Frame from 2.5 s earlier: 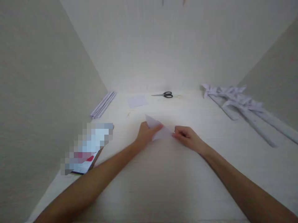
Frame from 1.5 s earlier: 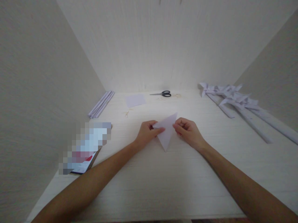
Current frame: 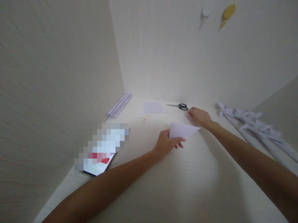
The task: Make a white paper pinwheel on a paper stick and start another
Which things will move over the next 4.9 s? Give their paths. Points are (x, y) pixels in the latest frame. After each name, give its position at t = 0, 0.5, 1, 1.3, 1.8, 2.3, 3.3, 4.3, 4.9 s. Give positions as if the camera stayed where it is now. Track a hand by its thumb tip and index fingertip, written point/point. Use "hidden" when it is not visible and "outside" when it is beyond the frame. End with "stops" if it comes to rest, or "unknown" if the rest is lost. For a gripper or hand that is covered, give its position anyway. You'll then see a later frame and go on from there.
white paper square: (181, 130) (177, 128) (173, 122) (174, 123) (176, 124) stops
black-handled scissors: (179, 106) (178, 106) (203, 109) (201, 148) (202, 153) stops
left hand: (184, 139)/(184, 138) (179, 134)/(180, 131) (175, 131)/(175, 129) (177, 130)/(177, 132) (179, 131)/(178, 135) (180, 133)/(179, 136) stops
right hand: (190, 113)/(188, 114) (183, 107)/(182, 108) (199, 114)/(196, 116) (205, 158)/(207, 160) (200, 159)/(210, 163) stops

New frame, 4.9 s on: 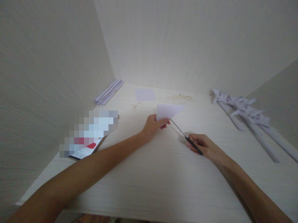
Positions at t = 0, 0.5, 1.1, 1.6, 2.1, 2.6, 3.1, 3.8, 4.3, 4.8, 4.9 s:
black-handled scissors: (187, 138) (186, 138) (185, 138) (185, 138) (187, 134) (190, 132) (191, 119) (175, 99) stops
right hand: (185, 144)/(196, 148) (183, 145)/(197, 147) (183, 145)/(195, 148) (183, 144)/(195, 148) (187, 140)/(194, 147) (189, 139)/(196, 146) (189, 122)/(191, 130) (177, 103)/(178, 102) (176, 104)/(176, 105) (178, 104)/(176, 105) (180, 104)/(177, 104)

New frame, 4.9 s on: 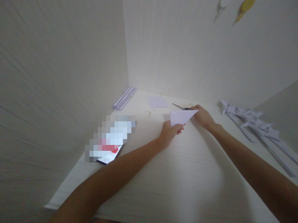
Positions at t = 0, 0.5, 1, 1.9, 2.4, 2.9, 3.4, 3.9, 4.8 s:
white paper square: (180, 118) (188, 123) (193, 126) (191, 125) stops
left hand: (183, 126)/(184, 127) (188, 128)/(186, 134) (191, 131)/(189, 138) (191, 130)/(189, 137) (191, 130)/(189, 137) stops
right hand: (193, 113)/(189, 112) (188, 135)/(188, 135) (193, 135)/(195, 138) (197, 132)/(196, 133) (195, 135)/(195, 136) (195, 134)/(194, 136) (194, 134)/(193, 135) (193, 134)/(194, 138) (194, 134)/(195, 136)

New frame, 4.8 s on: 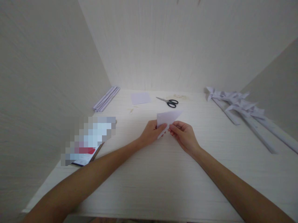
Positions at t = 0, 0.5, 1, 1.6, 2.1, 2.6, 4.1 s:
white paper square: (166, 120) (168, 120) (170, 119) (170, 119) (169, 120) (171, 123) (168, 122)
left hand: (167, 124)/(165, 131) (170, 126)/(169, 132) (164, 118)/(169, 127) (163, 119)/(171, 127) (165, 118)/(171, 123) (168, 124)/(167, 120) (163, 118)/(162, 123)
right hand: (169, 126)/(170, 128) (172, 121)/(174, 128) (174, 120)/(176, 125) stops

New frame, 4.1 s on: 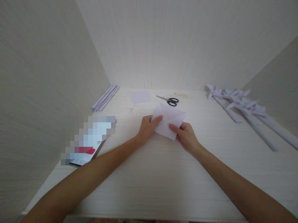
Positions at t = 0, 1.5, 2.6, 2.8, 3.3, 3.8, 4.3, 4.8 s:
white paper square: (169, 121) (170, 123) (167, 121) (167, 120) (166, 120) (156, 112) stops
black-handled scissors: (168, 100) (168, 100) (168, 100) (168, 100) (168, 100) (168, 100) (168, 99) (184, 98)
left hand: (163, 116)/(162, 122) (163, 116)/(154, 125) (168, 122)/(165, 116) (168, 122)/(165, 116) (165, 120)/(164, 116) (153, 112)/(152, 111) stops

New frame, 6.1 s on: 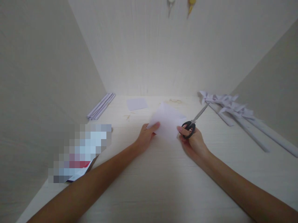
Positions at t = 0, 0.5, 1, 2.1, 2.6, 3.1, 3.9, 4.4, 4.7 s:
white paper square: (165, 122) (172, 127) (170, 128) (158, 104) stops
black-handled scissors: (193, 122) (206, 121) (203, 123) (173, 136) stops
left hand: (161, 122)/(162, 124) (166, 127)/(167, 129) (168, 132)/(168, 133) (161, 110)/(162, 106) (161, 110)/(161, 107) stops
right hand: (178, 127)/(184, 129) (188, 123)/(195, 127) (185, 123)/(192, 128) (171, 142)/(172, 149) (170, 141)/(172, 149) (170, 140)/(173, 149) (168, 142)/(175, 151) stops

